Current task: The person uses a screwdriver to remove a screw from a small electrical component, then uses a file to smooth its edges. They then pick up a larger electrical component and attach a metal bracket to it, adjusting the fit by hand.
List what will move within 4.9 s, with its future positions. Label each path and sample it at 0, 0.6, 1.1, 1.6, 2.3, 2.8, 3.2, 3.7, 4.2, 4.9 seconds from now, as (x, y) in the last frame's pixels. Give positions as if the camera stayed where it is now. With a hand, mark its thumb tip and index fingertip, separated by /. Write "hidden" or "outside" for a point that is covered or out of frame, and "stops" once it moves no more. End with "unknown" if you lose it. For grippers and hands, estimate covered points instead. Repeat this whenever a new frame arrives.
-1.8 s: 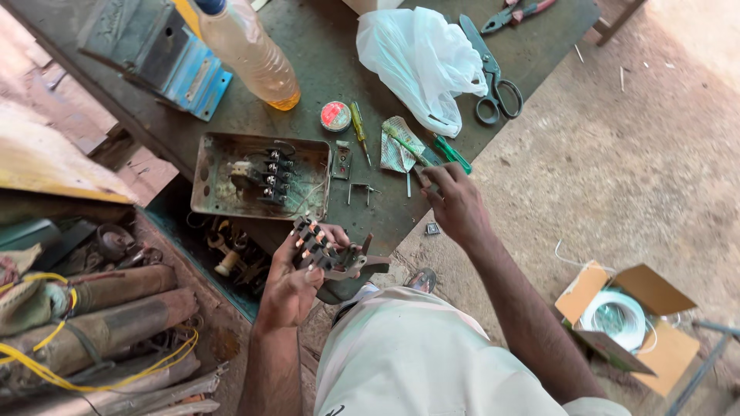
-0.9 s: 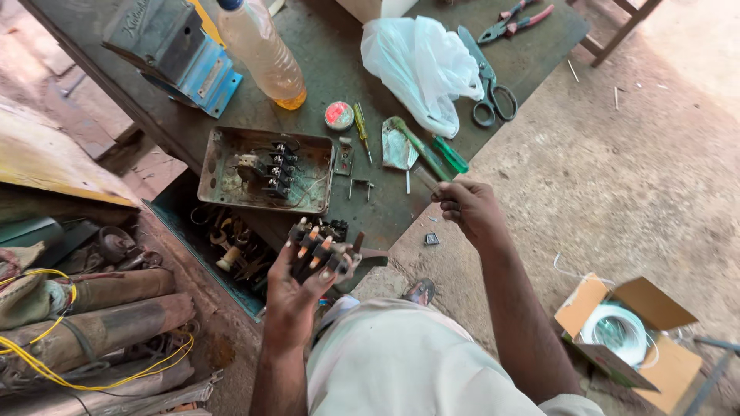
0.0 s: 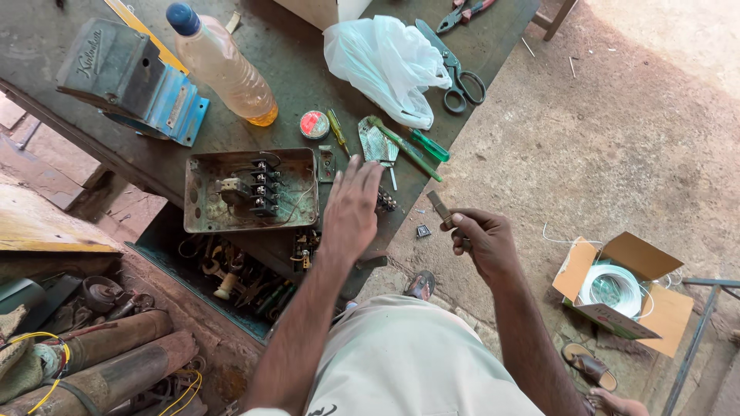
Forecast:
small laminated metal bar: (441, 209) (384, 189) (381, 190) (465, 151) (548, 182) (479, 179) (461, 192) (444, 195) (440, 180) (434, 180)
green toothbrush: (406, 147) (406, 147) (434, 99) (531, 188) (683, 248) (608, 219) (529, 214) (509, 205) (492, 235) (481, 214)
left hand: (363, 199)/(377, 165) (380, 189)/(385, 178) (380, 184)/(384, 163) (500, 150)/(482, 162) (549, 162)/(564, 159) (468, 142)/(502, 135) (430, 151)/(474, 158) (403, 155)/(453, 160) (397, 153)/(456, 153) (392, 149)/(450, 154)
right hand: (456, 217)/(446, 213) (425, 165)/(423, 161) (438, 134)/(441, 115) (515, 224)/(510, 208) (609, 280)/(612, 260) (551, 260)/(560, 225) (502, 257)/(498, 219) (494, 261)/(486, 223) (492, 269)/(475, 230) (485, 263)/(467, 218)

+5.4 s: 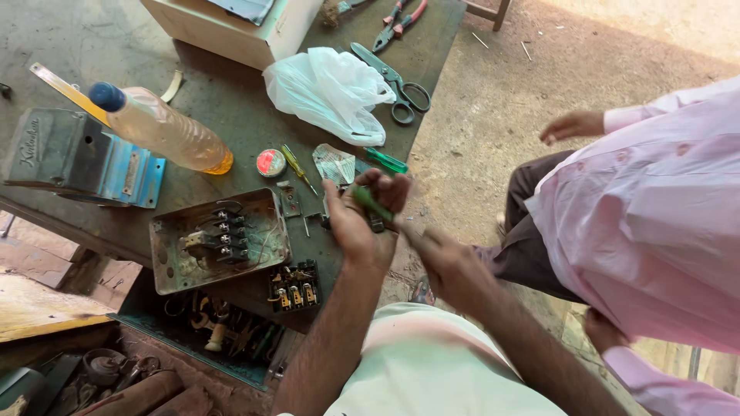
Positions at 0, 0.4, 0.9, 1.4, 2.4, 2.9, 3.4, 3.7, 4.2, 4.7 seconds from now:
small laminated metal bar: (373, 216) (354, 206) (352, 211) (351, 222) (350, 237) (355, 235) (361, 241) (305, 235) (291, 261) (295, 263)
green toothbrush: (382, 211) (413, 219) (398, 236) (399, 249) (372, 249) (374, 242) (369, 239) (390, 213) (325, 187) (325, 187)
left hand: (323, 184)/(374, 180) (306, 183)/(357, 163) (323, 184)/(344, 159) (322, 195)/(340, 169) (323, 210)/(341, 182) (326, 206)/(343, 178) (329, 207)/(347, 180) (269, 216)/(280, 184) (256, 244)/(268, 212) (259, 245)/(273, 214)
right hand: (424, 258)/(399, 220) (445, 263)/(434, 230) (433, 279)/(423, 247) (432, 289)/(423, 257) (412, 287)/(396, 252) (419, 287)/(400, 256) (418, 279)/(402, 252) (427, 246)/(422, 220) (377, 170)/(369, 155) (367, 172)/(371, 146)

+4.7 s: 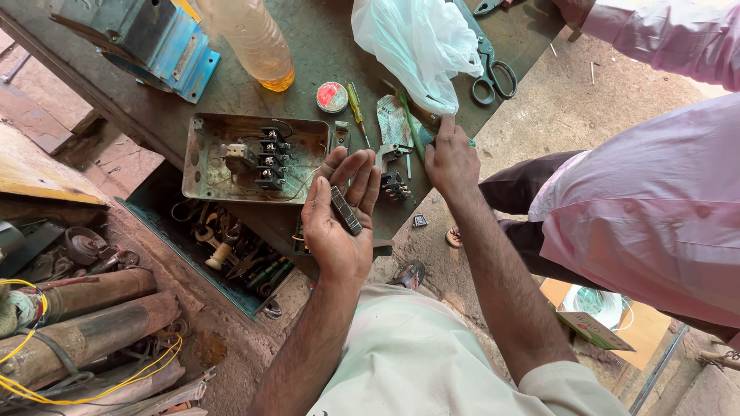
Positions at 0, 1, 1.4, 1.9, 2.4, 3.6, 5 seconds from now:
small laminated metal bar: (346, 210) (349, 199) (364, 224) (365, 228) (369, 230) (373, 235) (377, 244)
flat metal file blade: (425, 136) (445, 189) (383, 217) (381, 230) (384, 235) (389, 227) (395, 233)
left hand: (316, 180)/(338, 153) (293, 166)/(370, 146) (291, 186)/(391, 183) (289, 194)/(386, 200) (294, 197)/(391, 203) (298, 191)/(399, 204) (300, 203)/(397, 213)
right hand: (428, 142)/(443, 116) (464, 204)/(452, 201) (390, 236)/(396, 225) (390, 244)/(394, 237) (392, 248)/(397, 241) (404, 241)/(392, 211) (412, 257)/(401, 235)

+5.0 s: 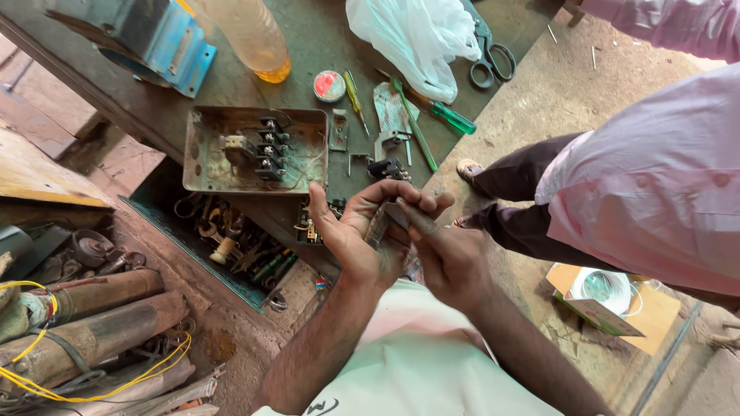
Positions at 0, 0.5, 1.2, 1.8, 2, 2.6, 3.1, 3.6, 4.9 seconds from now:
small laminated metal bar: (378, 225) (382, 223) (392, 216) (393, 225) (396, 225) (402, 231) (390, 233) (389, 235) (391, 223)
flat metal file blade: (397, 215) (400, 218) (383, 233) (381, 248) (379, 247) (378, 243) (397, 240) (381, 257) (389, 225)
left hand: (300, 188)/(398, 194) (306, 189)/(407, 195) (307, 189)/(411, 200) (312, 193)/(417, 211) (307, 195)/(416, 213) (308, 201)/(420, 217) (302, 200)/(409, 211) (301, 205)/(410, 221) (318, 185)/(417, 207)
right hand: (415, 239)/(402, 216) (415, 243)/(401, 214) (415, 261)/(396, 228) (404, 265)/(391, 230) (403, 266)/(389, 232) (401, 267)/(387, 233) (409, 260)/(407, 229) (396, 267)/(392, 244) (402, 242)/(399, 215)

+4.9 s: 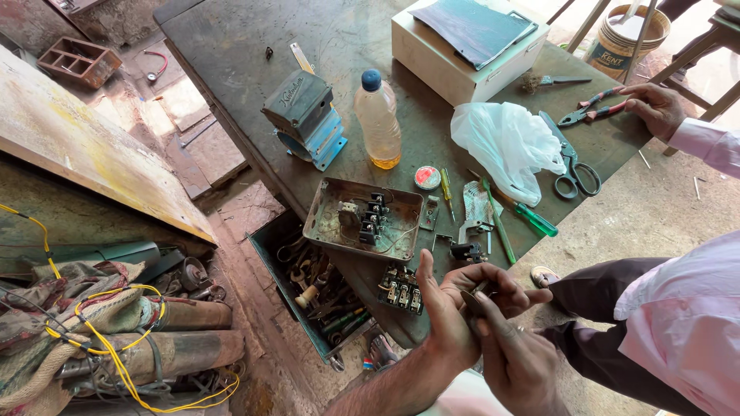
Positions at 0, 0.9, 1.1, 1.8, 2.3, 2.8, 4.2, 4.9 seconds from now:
small laminated metal bar: (474, 300) (468, 310) (470, 314) (468, 318) (464, 318) (467, 330) (466, 322) (459, 315)
flat metal file blade: (472, 302) (473, 300) (476, 304) (481, 314) (477, 312) (495, 301) (529, 317) (505, 290)
left hand: (414, 254)/(501, 290) (418, 263)/(500, 298) (416, 265)/(501, 302) (413, 270)/(501, 307) (413, 269)/(497, 306) (407, 273)/(496, 312) (402, 267)/(512, 280) (399, 266)/(503, 283)
right hand: (481, 321)/(483, 294) (486, 319)/(485, 292) (488, 320)/(485, 295) (494, 325)/(492, 302) (489, 325)/(492, 303) (492, 332)/(491, 309) (518, 345)/(528, 314) (493, 331)/(496, 302)

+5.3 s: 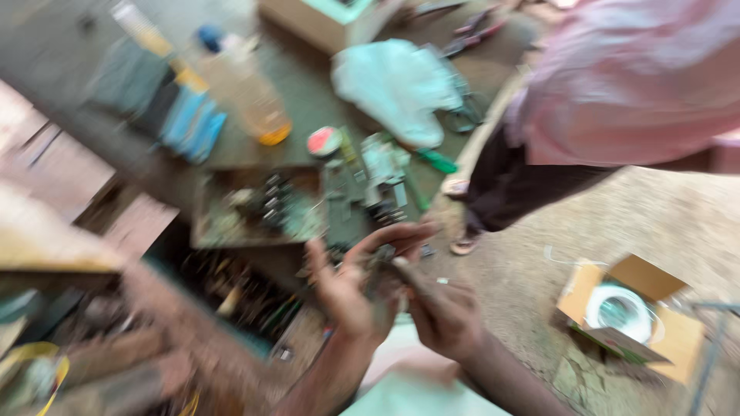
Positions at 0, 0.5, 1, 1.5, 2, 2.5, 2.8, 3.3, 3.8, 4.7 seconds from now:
small laminated metal bar: (377, 269) (376, 266) (375, 264) (374, 261) (358, 265) (323, 265) (328, 264) (330, 255) (317, 237) (375, 140)
flat metal file blade: (392, 268) hidden hidden hidden (469, 243) (347, 180) (347, 180) (347, 180) (347, 180) hidden
left hand: (305, 248)/(407, 235) (343, 206)/(374, 194) (356, 212)/(388, 207) (301, 239)/(399, 228) (291, 246)/(372, 220) (308, 246)/(322, 210) (319, 238)/(328, 204) (339, 278)/(334, 196) (297, 203)/(320, 180) (376, 90)/(390, 80)
right hand: (413, 291)/(404, 258) (406, 278)/(401, 247) (420, 312)/(400, 278) (452, 302)/(423, 279) (456, 253)/(437, 248) (402, 194)/(408, 156) (435, 163)/(444, 131) (421, 199)/(419, 179) (386, 162)/(397, 157) (378, 133)/(376, 123)

